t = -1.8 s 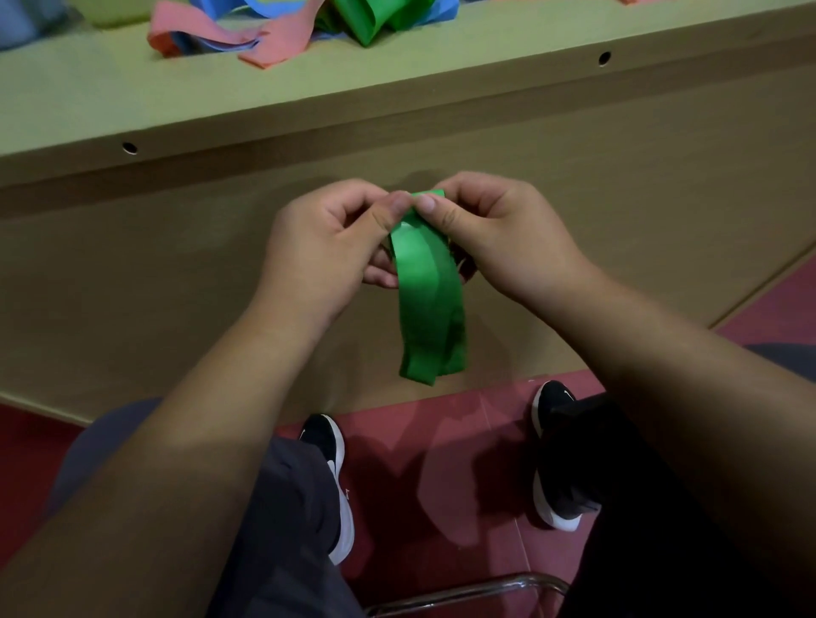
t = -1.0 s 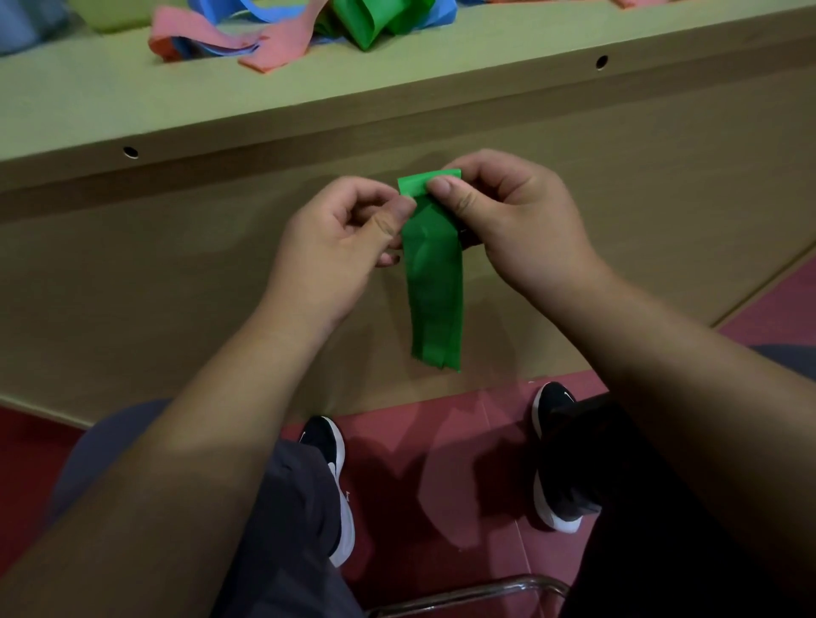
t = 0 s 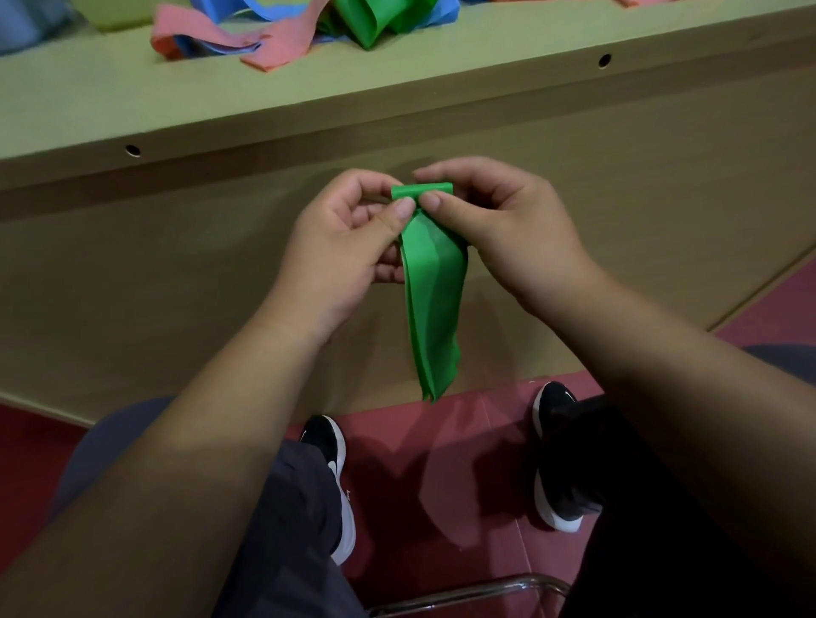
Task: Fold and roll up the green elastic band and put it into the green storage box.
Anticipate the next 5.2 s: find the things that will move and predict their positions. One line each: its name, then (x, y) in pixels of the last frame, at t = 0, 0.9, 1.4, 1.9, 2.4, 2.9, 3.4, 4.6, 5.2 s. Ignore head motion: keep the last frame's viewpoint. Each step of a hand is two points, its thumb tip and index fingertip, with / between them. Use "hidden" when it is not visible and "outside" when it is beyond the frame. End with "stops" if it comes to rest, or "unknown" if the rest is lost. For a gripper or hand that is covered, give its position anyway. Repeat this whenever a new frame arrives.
green elastic band: (432, 274) (416, 266) (420, 277) (422, 253) (437, 251) (420, 252) (428, 243) (433, 251) (418, 257)
left hand: (406, 210)/(403, 201) (404, 222)/(398, 199) (409, 225)/(397, 196) (406, 218)/(394, 194) (411, 216)/(405, 200) (406, 226)/(399, 187) (410, 209)/(406, 196) (408, 195)/(409, 199) (413, 235)/(416, 206)
right hand: (433, 206)/(427, 187) (430, 211)/(423, 197) (429, 202)/(424, 198) (428, 213)/(427, 184) (437, 206)/(434, 183) (431, 212)/(430, 185) (441, 228)/(440, 188) (422, 209)/(431, 209) (439, 209)/(440, 215)

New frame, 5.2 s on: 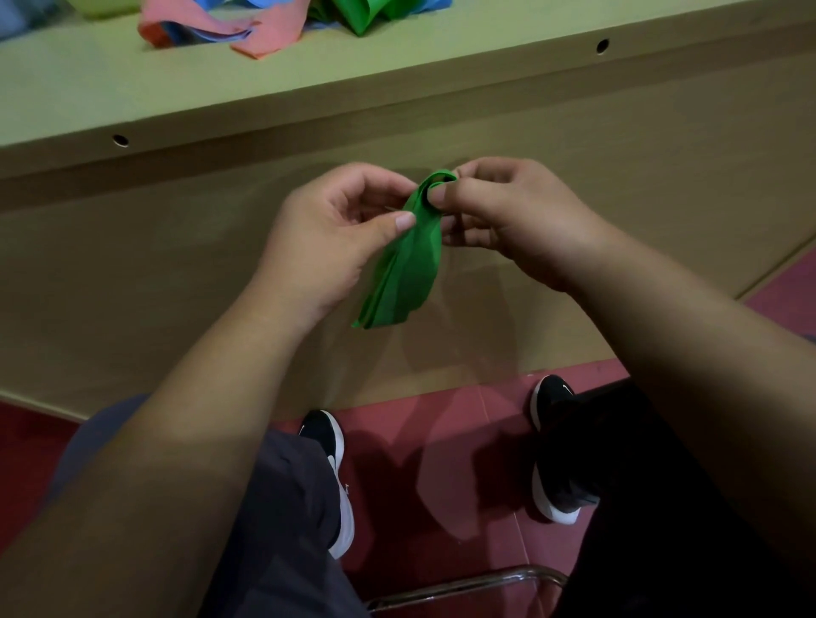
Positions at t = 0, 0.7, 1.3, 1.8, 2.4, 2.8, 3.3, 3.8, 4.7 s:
green elastic band: (413, 248) (425, 252) (440, 266) (437, 270) (432, 264) (429, 264) stops
left hand: (408, 227)/(410, 197) (370, 202)/(386, 193) (424, 279)/(434, 231) (408, 275)/(435, 241) (420, 248)/(421, 238) (418, 252)/(411, 237) (415, 255)/(400, 239) (416, 257)/(403, 237) (408, 248)/(404, 240)
right hand: (434, 199)/(436, 206) (442, 255)/(446, 239) (444, 260)/(447, 235) (449, 269)/(448, 234) (446, 273)/(443, 231) (444, 274)/(437, 230) (443, 273)/(426, 225) stops

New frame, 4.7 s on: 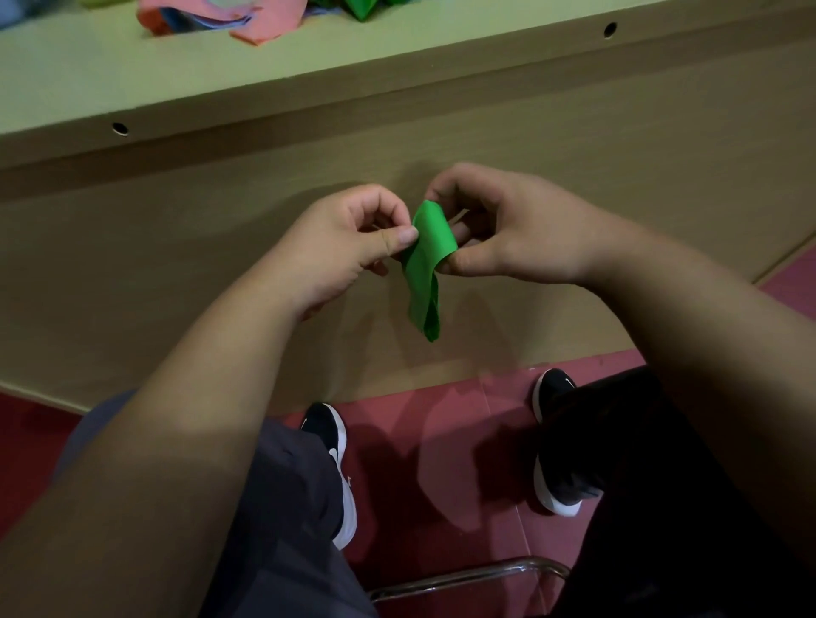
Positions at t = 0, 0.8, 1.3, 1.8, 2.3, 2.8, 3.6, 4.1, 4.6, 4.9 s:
green elastic band: (427, 257) (410, 252) (411, 250) (440, 254) (433, 267) (414, 266) (424, 256) (423, 254) (411, 249) (414, 245)
left hand: (411, 238)/(407, 230) (404, 226)/(402, 200) (404, 230)/(406, 215) (404, 215)/(412, 211) (424, 219)/(421, 221) (417, 224)/(414, 218) (390, 210)/(399, 210) (396, 210)/(403, 188) (386, 194)/(395, 175) (379, 187)/(395, 169)
right hand: (448, 267)/(432, 219) (449, 273)/(433, 227) (449, 268)/(436, 225) (442, 248)/(442, 209) (421, 251)/(438, 210) (415, 255)/(431, 203) (423, 231)/(414, 221) (439, 230)/(413, 220) (435, 226)/(408, 223) (437, 229)/(410, 227)

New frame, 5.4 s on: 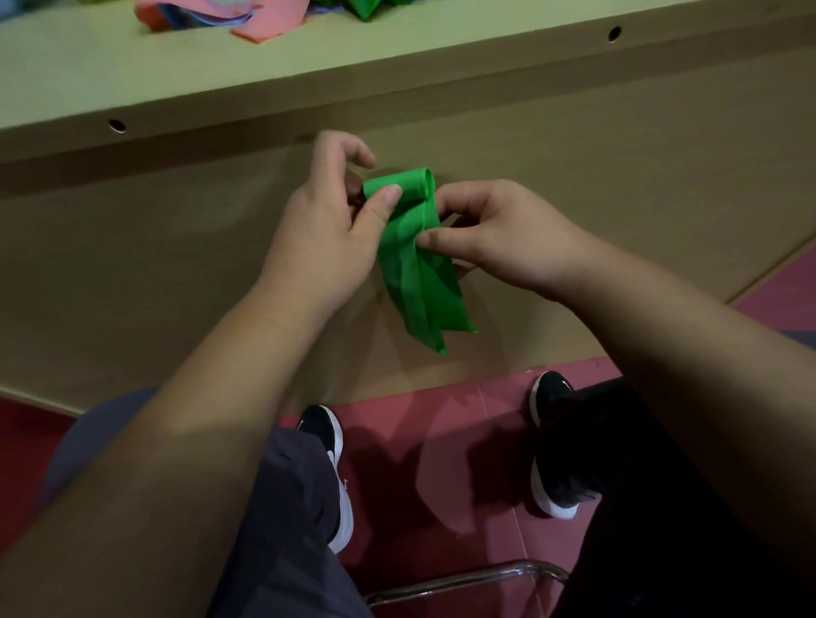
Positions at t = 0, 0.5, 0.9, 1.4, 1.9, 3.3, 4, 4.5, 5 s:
green elastic band: (414, 252) (428, 251) (427, 247) (421, 251) (419, 241) (430, 244) (421, 249) (422, 221) (406, 228)
left hand: (389, 190)/(369, 162) (437, 220)/(394, 186) (414, 234)/(397, 196) (394, 212)/(418, 174) (392, 208)/(408, 185) (408, 214)/(405, 183) (443, 218)/(391, 174) (403, 219)/(383, 208) (395, 196)/(387, 177)
right hand: (427, 238)/(417, 236) (425, 211)/(443, 234) (423, 222)/(444, 236) (427, 241)/(440, 248) (430, 233)/(438, 242) (436, 216)/(414, 214) (448, 185)/(427, 187) (450, 177)/(428, 155) (438, 174)/(419, 160)

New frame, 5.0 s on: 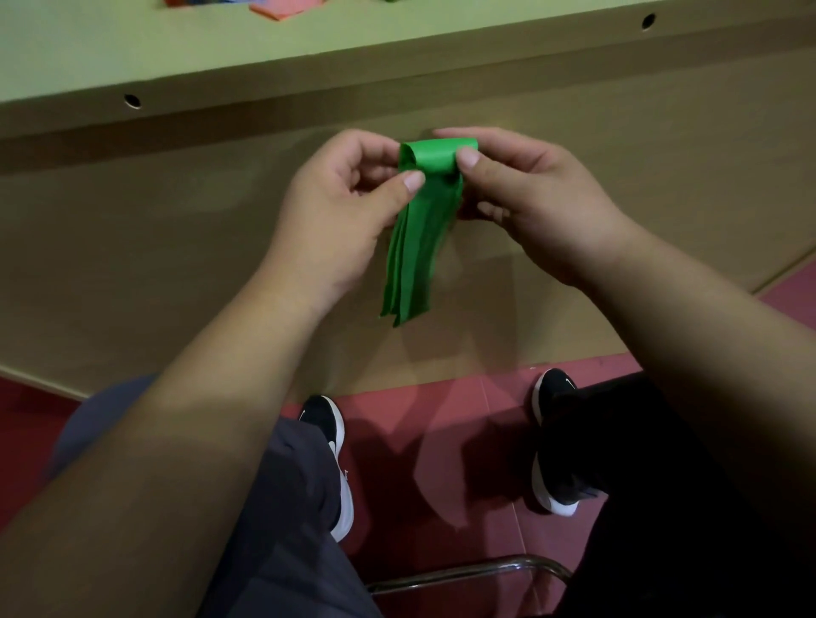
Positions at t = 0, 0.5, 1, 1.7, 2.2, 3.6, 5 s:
green elastic band: (425, 217) (428, 240) (427, 237) (435, 243) (438, 229) (441, 216) (445, 204)
left hand: (415, 183)/(408, 163) (430, 195)/(410, 178) (418, 189)/(413, 187) (450, 215)/(431, 183) (419, 208)/(416, 164) (428, 199)/(418, 164) (435, 215)/(436, 199)
right hand: (460, 162)/(439, 147) (451, 176)/(447, 173) (465, 173)/(458, 177) (440, 188)/(444, 191) (453, 177)/(449, 168) (452, 180)/(449, 151) (457, 182)/(459, 154)

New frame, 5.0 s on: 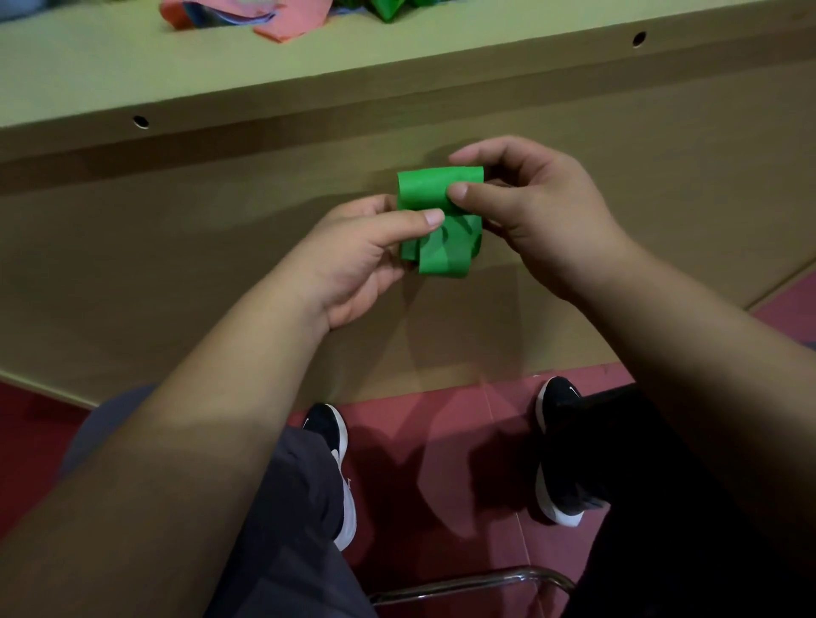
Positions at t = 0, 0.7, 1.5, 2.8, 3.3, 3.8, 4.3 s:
green elastic band: (442, 217) (424, 201) (428, 199) outside outside outside outside
green elastic band: (390, 8) (390, 8) (390, 8) (390, 8) (390, 8) outside outside
left hand: (433, 228)/(434, 211) (416, 208)/(425, 196) (420, 206)/(416, 184) outside outside outside outside
right hand: (454, 196)/(456, 168) (451, 210)/(455, 172) (442, 219)/(458, 175) outside outside outside outside

